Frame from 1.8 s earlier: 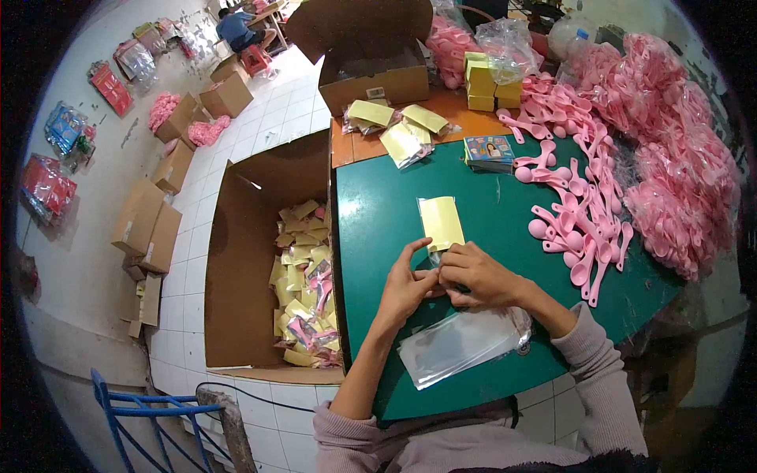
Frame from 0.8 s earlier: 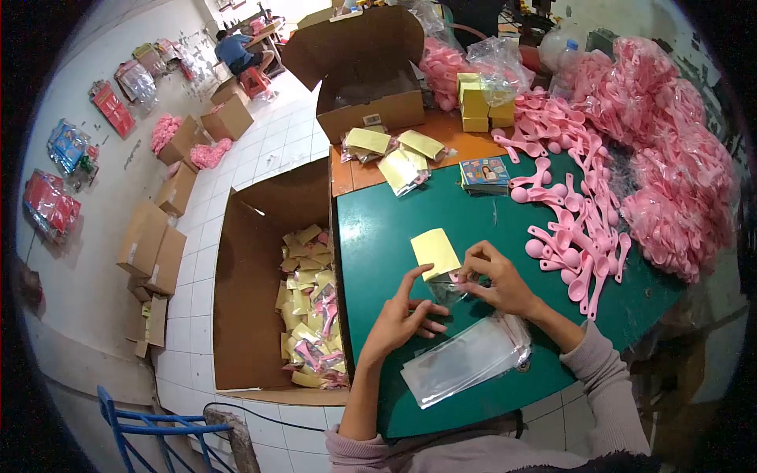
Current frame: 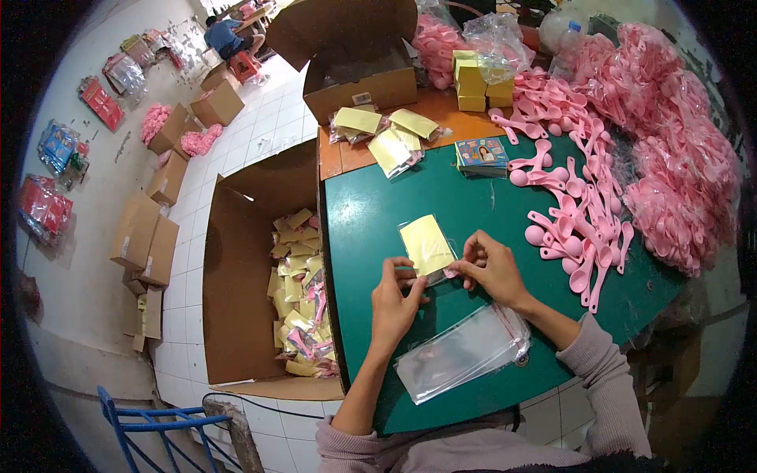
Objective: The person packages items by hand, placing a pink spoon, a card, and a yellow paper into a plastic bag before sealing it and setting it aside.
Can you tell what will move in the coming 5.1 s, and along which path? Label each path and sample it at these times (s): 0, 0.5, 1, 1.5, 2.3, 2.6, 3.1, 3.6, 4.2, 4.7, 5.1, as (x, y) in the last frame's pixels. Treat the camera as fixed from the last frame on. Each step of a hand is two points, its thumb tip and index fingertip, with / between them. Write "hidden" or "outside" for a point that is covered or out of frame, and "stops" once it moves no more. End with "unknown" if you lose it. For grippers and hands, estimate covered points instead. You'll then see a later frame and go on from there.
clear packet with yellow card and pink spoon: (428, 250) (427, 249) (379, 162) (365, 160) stops
pink plastic spoon: hidden (550, 243) (545, 240) (550, 217) (494, 259) (488, 263) (469, 272) (393, 264) (414, 277) (428, 292) (437, 242)
clear plastic bag: hidden hidden hidden (472, 348) (446, 319) (453, 318) (459, 289) (398, 240) (423, 264) (438, 278) (444, 231)
picture card with yellow back: hidden hidden hidden hidden hidden hidden hidden (480, 151) (463, 216) (456, 249) (440, 223)
left hand: (423, 276)/(415, 274) (424, 281)/(418, 262) (408, 206)/(390, 187) (478, 320)/(473, 308) (442, 296)/(433, 286) (445, 294)/(444, 278) (448, 284)/(458, 284) (385, 199)/(414, 201) (423, 222)/(437, 230) (452, 242)/(462, 237) (417, 255)/(416, 222)
right hand: (454, 263)/(466, 258) (454, 266)/(450, 248) (538, 232)/(533, 217) (549, 201)/(548, 190) (510, 234)/(518, 220) (507, 240)/(521, 223) (485, 246)/(488, 230) (492, 147)/(500, 135) (484, 191)/(484, 181) (467, 245)/(470, 229) (464, 223)/(467, 216)

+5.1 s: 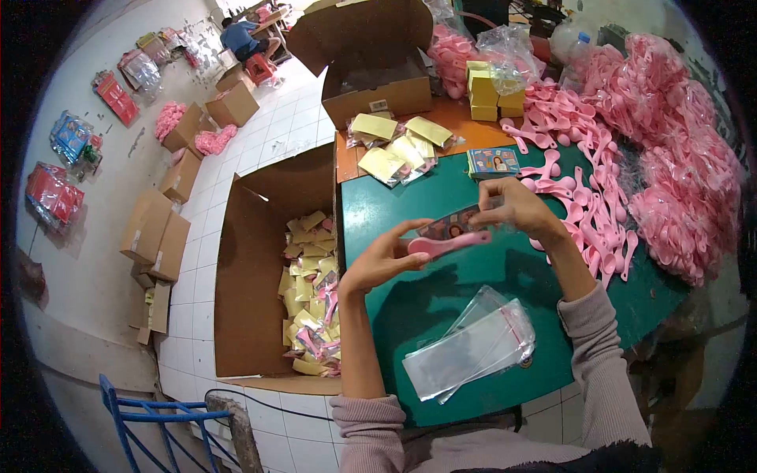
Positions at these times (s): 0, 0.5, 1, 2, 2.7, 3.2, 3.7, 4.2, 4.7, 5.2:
pink plastic spoon: (448, 244) (453, 208) (451, 230) (446, 274) (456, 278) (457, 281) (432, 196) hidden hidden hidden
clear plastic bag: (455, 234) (462, 205) (432, 247) (435, 256) (439, 259) (439, 262) (406, 172) (357, 172) stops
picture card with yellow back: (452, 226) (456, 201) (432, 233) (432, 243) (437, 254) (437, 258) (403, 166) (356, 170) stops
pink plastic spoon: hidden hidden (553, 247) (553, 247) (553, 247) (553, 247) (547, 238) (540, 230) (516, 260) (502, 263)
clear plastic bag: hidden hidden hidden hidden hidden hidden hidden (469, 330) (465, 321) (458, 314)
left hand: (429, 255)/(429, 225) (430, 231)/(418, 210) (413, 287)/(403, 262) (415, 295)/(424, 281) (433, 296)/(430, 291) (426, 284)/(417, 277) (399, 204)/(382, 176) (482, 317)/(475, 290) (469, 303)/(462, 295) (452, 294)/(449, 287)
right hand: (474, 227)/(478, 220) (469, 210)/(472, 203) (446, 301)/(442, 285) (586, 164)/(584, 158) (463, 285)/(465, 279) (463, 272)/(466, 267) (526, 263)/(524, 248) (558, 240)/(555, 230) (530, 234)/(529, 218) (515, 242)/(522, 228)

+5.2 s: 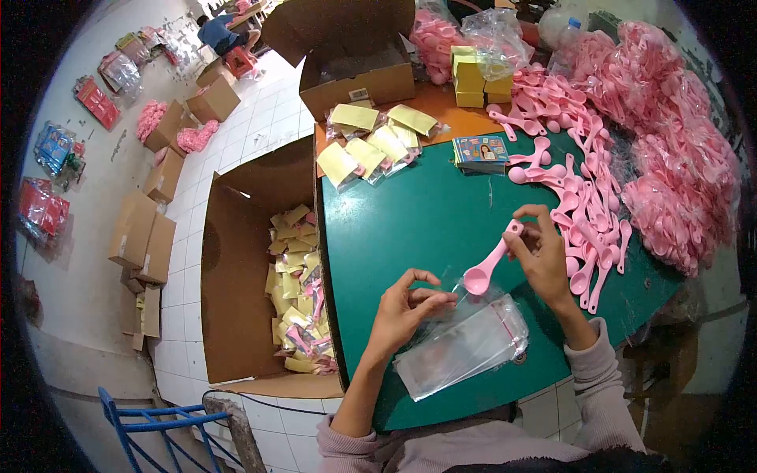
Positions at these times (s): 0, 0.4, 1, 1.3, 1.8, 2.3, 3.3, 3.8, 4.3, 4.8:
pink plastic spoon: (492, 259) (471, 285) (403, 266) (396, 276) (406, 284) (430, 283) hidden hidden hidden (436, 226)
clear plastic bag: (447, 313) (452, 315) (407, 240) (402, 257) (415, 271) (438, 271) (421, 227) (422, 219) (419, 218) (422, 212)
picture card with yellow back: hidden hidden (477, 150) (481, 148) (456, 220) (446, 252) (421, 214) (422, 209) (419, 208) (418, 202)
left hand: (440, 293)/(437, 285) (450, 290)/(453, 277) (380, 190)/(415, 203) (392, 206)/(416, 217) (420, 220)/(434, 232) (432, 243)/(432, 230) (407, 247)/(405, 229) (409, 250)/(391, 222) (410, 245)/(378, 216) (403, 239)/(414, 223)
right hand: (505, 237)/(513, 222) (489, 260)/(501, 242) (497, 144)/(496, 146) (501, 137)/(507, 135) (474, 209)/(477, 201) (465, 254)/(475, 238) (441, 269)/(430, 245) (428, 272)/(427, 254) (452, 273)/(453, 262) (450, 244)/(446, 211)

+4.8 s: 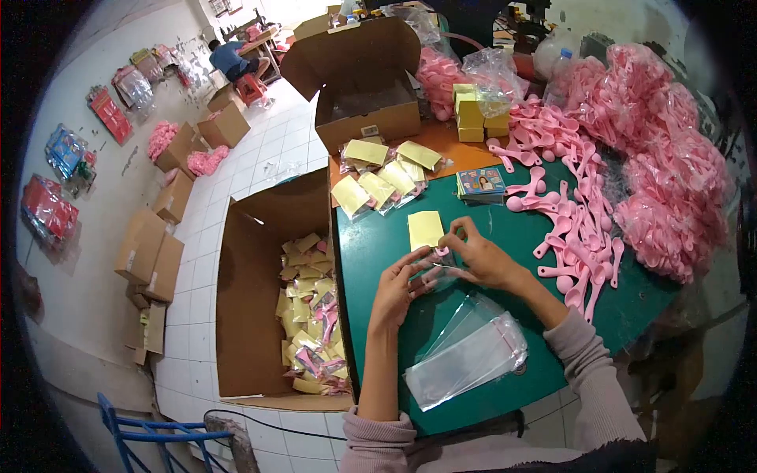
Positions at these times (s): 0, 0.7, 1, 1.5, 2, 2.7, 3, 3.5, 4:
clear plastic bag: (429, 239) (429, 242) (430, 243) (402, 130) (409, 145) stops
picture card with yellow back: (426, 231) (428, 237) (428, 239) (401, 127) (407, 143) stops
pink plastic spoon: hidden hidden hidden hidden (546, 183) (463, 234) (459, 255) (435, 283) (430, 295)
clear plastic bag: hidden hidden hidden hidden (455, 325) (443, 306) (443, 306) (432, 305) (432, 280)
left hand: (412, 264)/(422, 249) (425, 270)/(417, 269) (422, 263)/(412, 253) (455, 294)/(442, 271) (458, 297)/(456, 287) (444, 274)/(441, 259) (441, 270)/(440, 254) (426, 262)/(440, 264) (421, 252)/(433, 248)
right hand: (454, 267)/(450, 238) (450, 250)/(454, 251) (452, 248)/(455, 243) (456, 156)/(457, 152) (546, 181)/(541, 174) (491, 201)/(484, 195) (476, 223)/(469, 218) (452, 236)/(453, 234) (495, 180)/(503, 170)

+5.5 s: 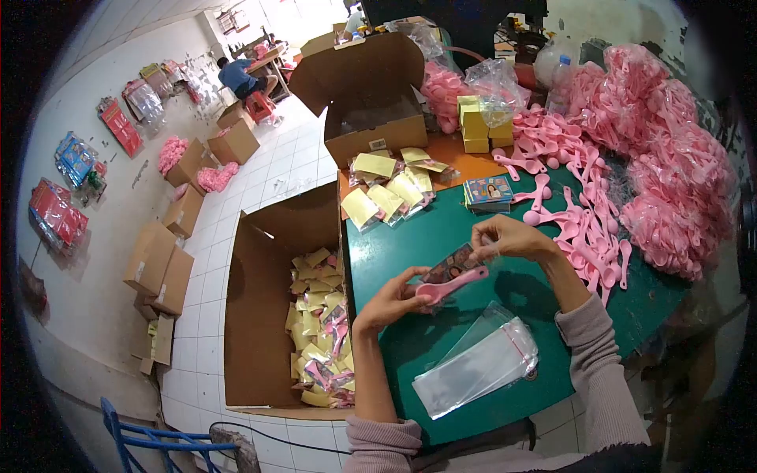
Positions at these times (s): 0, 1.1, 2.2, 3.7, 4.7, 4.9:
pink plastic spoon: (451, 285) hidden (450, 267) (457, 267) hidden hidden
clear plastic bag: (453, 276) (437, 239) (443, 252) (439, 253) (405, 156) (405, 156)
picture card with yellow back: (452, 267) (437, 228) (440, 240) (437, 248) (406, 154) (406, 154)
pink plastic spoon: hidden hidden hidden hidden (515, 174) (529, 189)
left hand: (430, 296)/(431, 271) (408, 267)/(411, 260) (431, 269)/(433, 256) (433, 271)/(425, 267) (475, 311)/(470, 299) (469, 303)/(464, 286)
right hand: (473, 261)/(477, 255) (431, 280)/(434, 268) (570, 185)/(574, 163) (460, 257)/(461, 255) (518, 189)/(511, 177) (540, 190)/(535, 181)

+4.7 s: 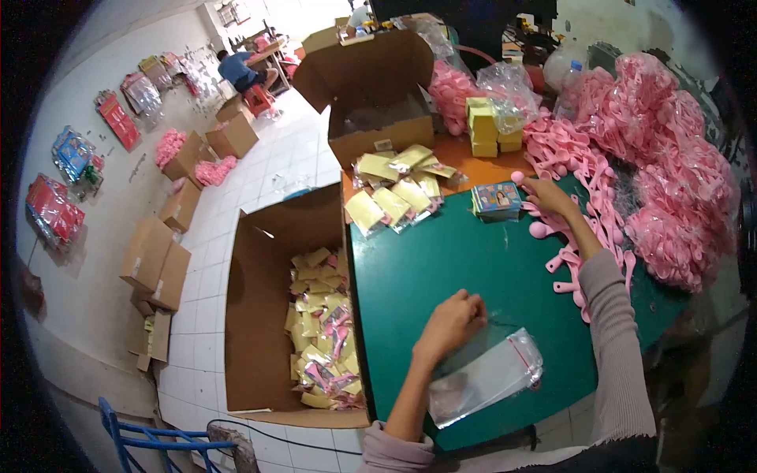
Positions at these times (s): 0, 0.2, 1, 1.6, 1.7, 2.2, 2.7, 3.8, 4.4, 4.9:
pink plastic spoon: (524, 181) (537, 197) (466, 283) (478, 253) (476, 255) (477, 272) (446, 283) (429, 310) stops
clear plastic bag: (479, 337) (472, 328) (457, 330) (451, 321) (451, 322) (455, 323) (445, 297) (440, 293) (438, 302) (437, 305)
picture card with yellow back: hidden hidden (500, 199) (500, 199) (500, 199) (500, 199) (500, 199) (501, 196) (482, 235) (480, 258)
left hand: (482, 322)/(477, 310) (477, 314)/(472, 296) (453, 288)/(455, 282) (450, 287)/(443, 270) (452, 288)/(445, 271) (459, 289)/(457, 270) (440, 260)/(455, 266) (437, 259)/(453, 269) (443, 261)/(455, 272) (442, 264)/(454, 275)
right hand: (526, 196)/(520, 184) (548, 199)/(544, 190) (476, 268)/(470, 249) (496, 238)/(493, 236) (498, 234)/(495, 232) (491, 249)/(489, 243) (481, 252)/(469, 249) (515, 186)/(517, 175) (496, 224)/(497, 217) (490, 234)/(492, 227)

